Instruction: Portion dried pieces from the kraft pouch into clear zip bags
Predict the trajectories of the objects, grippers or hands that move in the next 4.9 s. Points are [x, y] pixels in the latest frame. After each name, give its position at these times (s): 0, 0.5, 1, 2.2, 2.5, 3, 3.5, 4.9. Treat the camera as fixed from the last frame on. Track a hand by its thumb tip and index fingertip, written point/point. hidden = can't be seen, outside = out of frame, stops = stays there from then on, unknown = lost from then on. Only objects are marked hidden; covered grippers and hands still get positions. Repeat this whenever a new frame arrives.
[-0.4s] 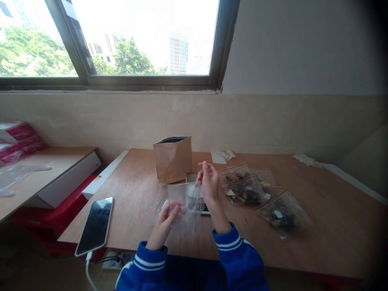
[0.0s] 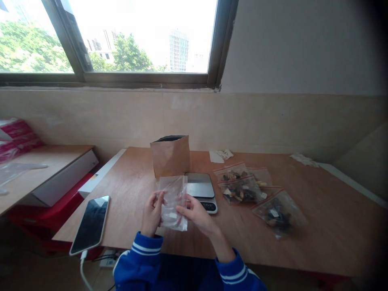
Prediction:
clear zip bag with red seal: [173, 202] [163, 201] [165, 202] [169, 212] stops
clear zip bag with red seal: [241, 191] [241, 190] [240, 182] [192, 198] [198, 207] [196, 208] [187, 201] [171, 191]
left hand: [164, 194]/[166, 193] [157, 195]/[154, 192] [174, 206]/[171, 194] [190, 203]/[195, 206] [196, 205]/[196, 218] [184, 203]/[181, 219] unknown
right hand: [175, 211]/[175, 201] [230, 181]/[226, 178] [240, 176]/[238, 178] [192, 206]/[191, 210] [196, 206]/[195, 213] [208, 200]/[211, 207] [202, 185]/[201, 192] [170, 188]/[170, 181]

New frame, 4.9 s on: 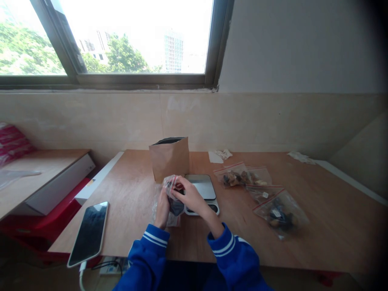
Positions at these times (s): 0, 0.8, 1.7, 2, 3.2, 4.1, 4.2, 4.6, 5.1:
clear zip bag with red seal: [174, 196] [173, 195] [169, 192] [169, 194] [172, 192] [173, 190] [173, 189] stops
handful of dark and tan dried pieces: [178, 188] [180, 193] [178, 187] [178, 189] [169, 136] [169, 142] hidden hidden hidden
left hand: [167, 185]/[173, 182] [163, 190]/[176, 186] [173, 199]/[169, 187] [173, 199]/[170, 187] [172, 198]/[169, 189] [165, 198]/[167, 186] [165, 198]/[166, 185] [166, 198]/[163, 182] [170, 198]/[170, 185]
right hand: [172, 192]/[171, 184] [177, 200]/[172, 192] [173, 193]/[169, 189] [174, 193]/[169, 190] [169, 136]/[165, 133] [163, 146]/[170, 146] [163, 145]/[171, 149] [172, 142]/[168, 144] [177, 190]/[173, 187]

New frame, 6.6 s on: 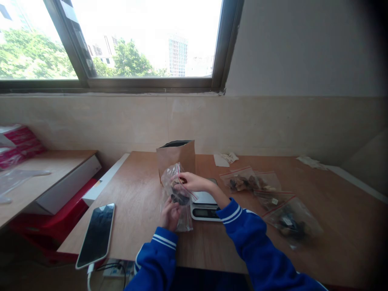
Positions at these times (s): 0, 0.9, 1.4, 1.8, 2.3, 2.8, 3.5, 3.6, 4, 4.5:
clear zip bag with red seal: [176, 188] [174, 186] [176, 185] [177, 185] [178, 187] [179, 189] [181, 189] [182, 188] [183, 184] [170, 183]
pinch of dried pieces: [181, 180] [176, 144] hidden hidden hidden hidden hidden hidden hidden hidden
pinch of dried pieces: hidden hidden hidden hidden hidden hidden hidden hidden [182, 188] [185, 180]
left hand: [178, 202]/[176, 189] [175, 202]/[171, 188] [176, 201]/[169, 188] [173, 197]/[168, 188] [176, 197]/[173, 192] [173, 196]/[168, 193] [173, 197]/[168, 192] [173, 196]/[169, 193] [173, 196]/[171, 194] [172, 196]/[168, 193]
right hand: [175, 189]/[174, 187] [173, 143]/[174, 145] [180, 144]/[177, 144] [181, 181]/[182, 175] [180, 190]/[182, 190] [180, 198]/[177, 197] [175, 195]/[176, 197] [175, 194]/[177, 195] [177, 188]/[180, 188] [186, 180]/[187, 180]

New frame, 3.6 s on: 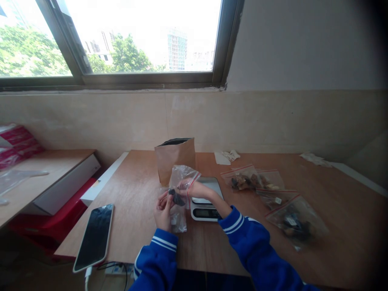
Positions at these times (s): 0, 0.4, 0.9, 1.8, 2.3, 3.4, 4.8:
clear zip bag with red seal: [182, 188] [183, 184] [169, 183] [160, 188] [162, 188] [165, 188] [183, 201]
pinch of dried pieces: hidden [181, 188] [184, 180] [173, 144] hidden hidden hidden
dark dried piece: hidden hidden [174, 195] [172, 195] [175, 195] [174, 139] hidden
left hand: [172, 196]/[168, 193] [172, 196]/[171, 194] [172, 196]/[167, 193] [171, 198]/[167, 194] [174, 197]/[170, 193] [172, 197]/[168, 196] [176, 202]/[176, 202]
right hand: [175, 194]/[177, 195] [176, 188]/[179, 188] [186, 179]/[187, 179] [181, 142]/[174, 145] [179, 175]/[171, 181] [176, 135]/[175, 135] [195, 181]/[195, 174]

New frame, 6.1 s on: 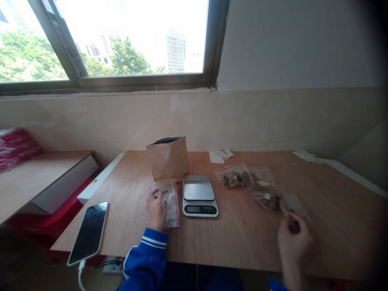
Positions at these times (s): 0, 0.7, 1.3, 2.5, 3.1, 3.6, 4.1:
clear zip bag with red seal: [166, 203] [156, 213] stops
clear zip bag with red seal: [293, 217] [225, 195] [189, 204] [190, 204] [173, 193] [169, 195] [167, 196]
handful of dark and tan dried pieces: hidden hidden hidden [195, 199] [174, 191] [173, 195] [169, 191]
left hand: [162, 202]/[166, 191] [193, 206]/[199, 204] [188, 201]/[193, 217] [161, 193]/[173, 211] [163, 190]/[179, 188] unknown
right hand: [285, 217]/[287, 213] [238, 206]/[237, 202] [194, 210]/[194, 220] [214, 193]/[214, 206] [186, 195]/[184, 195] [167, 207]/[163, 190] [168, 195]/[162, 187]

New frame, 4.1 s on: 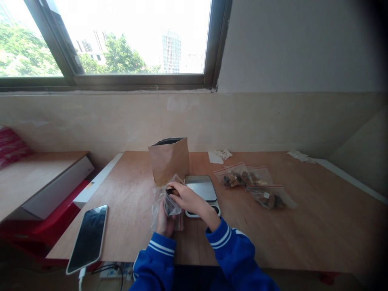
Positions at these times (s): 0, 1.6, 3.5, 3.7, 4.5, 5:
clear zip bag with red seal: [172, 197] [170, 197] hidden [175, 198] [183, 202] [190, 209]
handful of dark and tan dried pieces: [172, 192] [169, 145] hidden hidden hidden hidden
right hand: [171, 196]/[165, 188] [168, 146]/[164, 147] [177, 138]/[177, 136] [177, 137]/[177, 136] [195, 180]/[188, 183] [203, 182]/[197, 189]

